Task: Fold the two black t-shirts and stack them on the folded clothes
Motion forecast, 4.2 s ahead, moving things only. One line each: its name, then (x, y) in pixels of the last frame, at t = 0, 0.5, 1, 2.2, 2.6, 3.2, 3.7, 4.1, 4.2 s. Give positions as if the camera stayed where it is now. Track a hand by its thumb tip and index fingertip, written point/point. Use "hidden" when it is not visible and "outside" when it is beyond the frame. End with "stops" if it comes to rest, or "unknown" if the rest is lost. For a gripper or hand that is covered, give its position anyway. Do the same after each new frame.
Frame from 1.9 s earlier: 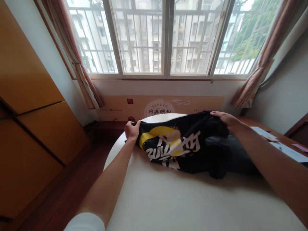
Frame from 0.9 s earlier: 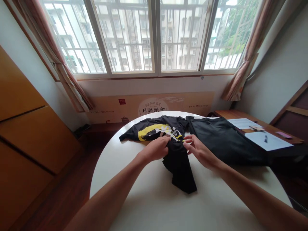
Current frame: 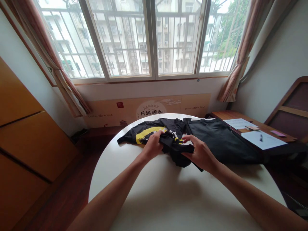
black t-shirt with white and yellow print: (166, 137) (170, 132) (168, 171) (175, 166) (172, 165) (168, 162) stops
left hand: (163, 141)/(167, 138) (132, 139)/(138, 135) outside/(129, 230) (134, 130)/(132, 126) (150, 127)/(150, 123) (147, 123)/(146, 121) (130, 128)/(129, 127) (126, 128)/(123, 128) (123, 125)/(122, 126)
right hand: (181, 149)/(181, 140) (220, 127)/(213, 122) (239, 219)/(219, 205) (189, 124)/(189, 120) unknown

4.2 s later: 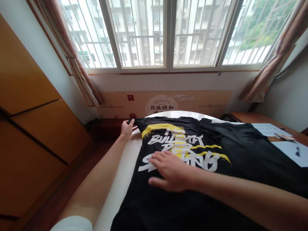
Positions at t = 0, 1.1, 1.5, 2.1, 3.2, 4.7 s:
black t-shirt with white and yellow print: (179, 167) (179, 177) (179, 175) (180, 176) (181, 178) (167, 180)
left hand: (134, 120)/(132, 121) (145, 130)/(147, 124) (150, 131)/(145, 124) (154, 133)/(154, 126) (156, 135)/(155, 127) (164, 134)/(163, 125)
right hand: (149, 182)/(149, 160) outside/(185, 194) unknown

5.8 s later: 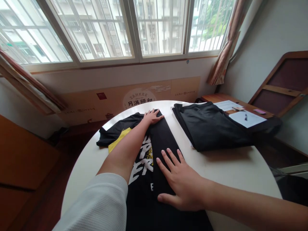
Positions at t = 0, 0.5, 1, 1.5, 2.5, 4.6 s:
black t-shirt with white and yellow print: (155, 168) (147, 171) (146, 168) (145, 169) (152, 166) (156, 162)
left hand: (164, 116)/(159, 110) (141, 121)/(139, 122) (140, 115)/(138, 115) (139, 130)/(136, 125) (164, 116)/(161, 112) (120, 129)/(115, 128)
right hand: (158, 202)/(156, 159) outside/(145, 199) (163, 228)/(144, 201) outside/(144, 202) outside/(141, 220) outside/(139, 211)

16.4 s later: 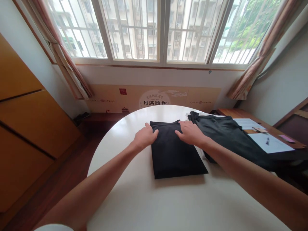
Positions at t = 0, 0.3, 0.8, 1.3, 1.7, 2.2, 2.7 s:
black t-shirt with white and yellow print: (176, 150) (174, 149) (177, 160) (178, 177) (178, 176) (227, 153) (234, 138)
left hand: (158, 131)/(149, 128) (162, 153)/(155, 142) (154, 148)/(149, 136) (158, 146)/(157, 144) (158, 141)/(158, 141) (202, 117)/(201, 119) (213, 144)/(208, 137)
right hand: (176, 131)/(178, 124) (174, 158)/(176, 144) (167, 213)/(154, 176) (179, 153)/(178, 143) (178, 138)/(180, 138) (232, 115)/(225, 112) (212, 119)/(214, 114)

